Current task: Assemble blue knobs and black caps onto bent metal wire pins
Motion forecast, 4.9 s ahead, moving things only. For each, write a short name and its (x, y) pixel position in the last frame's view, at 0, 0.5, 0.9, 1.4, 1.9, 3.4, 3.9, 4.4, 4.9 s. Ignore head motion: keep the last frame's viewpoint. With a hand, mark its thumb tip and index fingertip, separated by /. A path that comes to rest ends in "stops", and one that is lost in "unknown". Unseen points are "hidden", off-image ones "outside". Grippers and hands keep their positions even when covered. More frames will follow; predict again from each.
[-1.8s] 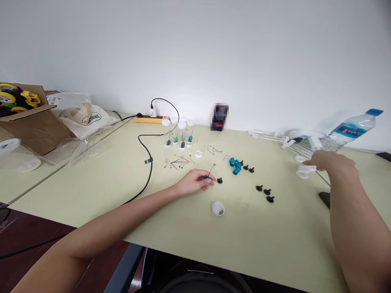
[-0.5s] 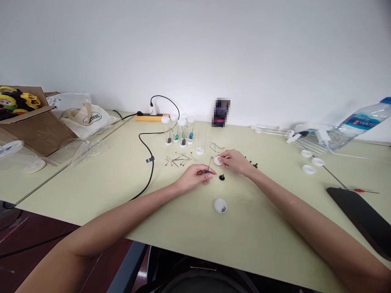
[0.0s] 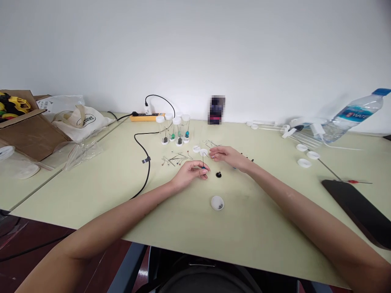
wire pin with blue knob: (203, 168) (205, 170) (208, 171) (214, 165) (212, 166) (217, 171) (217, 172) (218, 174) (216, 171)
left hand: (210, 170)/(209, 171) (208, 170)/(206, 169) (209, 172)/(208, 168) (214, 163)/(213, 161) (212, 166)/(212, 163) (214, 171)/(214, 167) (215, 173)/(214, 169) (217, 175)/(214, 171) (215, 170)/(214, 167)
right hand: (215, 154)/(209, 152) (218, 175)/(217, 174) (221, 174)/(221, 178) (220, 171)/(215, 171) (219, 176)/(218, 176) (224, 174)/(222, 169) (225, 177)/(223, 175) (224, 177)/(221, 176) (224, 176)/(220, 171)

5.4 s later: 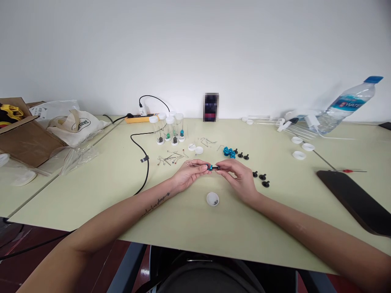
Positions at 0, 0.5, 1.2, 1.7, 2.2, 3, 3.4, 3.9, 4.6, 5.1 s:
right hand: (220, 170)/(216, 166) (219, 172)/(216, 169) (218, 166)/(218, 168) (218, 166)/(219, 178) (216, 170)/(221, 178) (215, 171)/(220, 178) (218, 167)/(220, 182) (217, 167)/(218, 175) (218, 167)/(221, 178) (220, 166)/(221, 182)

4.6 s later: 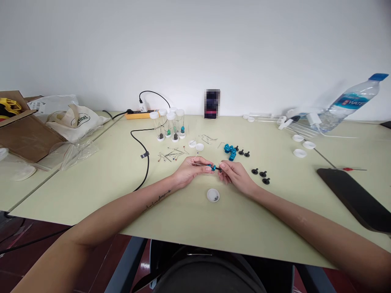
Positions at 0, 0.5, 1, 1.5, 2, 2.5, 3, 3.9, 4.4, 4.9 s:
right hand: (219, 164)/(222, 175) (221, 163)/(222, 178) (216, 167)/(218, 170) (216, 167)/(218, 165) (217, 167)/(222, 174) (218, 167)/(221, 173) (225, 160)/(221, 174) (216, 168)/(220, 168) (217, 167)/(220, 174) (229, 158)/(218, 164)

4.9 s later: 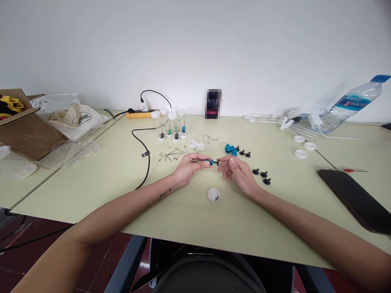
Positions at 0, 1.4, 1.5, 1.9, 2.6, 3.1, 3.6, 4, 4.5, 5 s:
right hand: (230, 158)/(219, 164) (218, 167)/(221, 170) (220, 164)/(221, 176) (227, 160)/(220, 171) (217, 167)/(219, 169) (218, 167)/(217, 167) (218, 167)/(219, 169) (218, 167)/(220, 173) (219, 164)/(221, 174) (225, 161)/(219, 173)

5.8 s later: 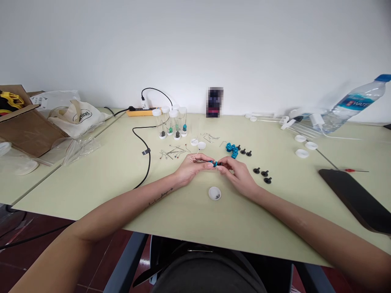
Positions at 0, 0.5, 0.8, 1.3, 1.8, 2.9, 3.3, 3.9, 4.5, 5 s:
right hand: (218, 166)/(219, 169) (220, 164)/(221, 173) (219, 167)/(221, 168) (221, 165)/(222, 176) (226, 159)/(220, 168) (220, 168)/(219, 170) (219, 168)/(222, 170) (220, 168)/(225, 174) (222, 166)/(222, 173) (222, 164)/(223, 178)

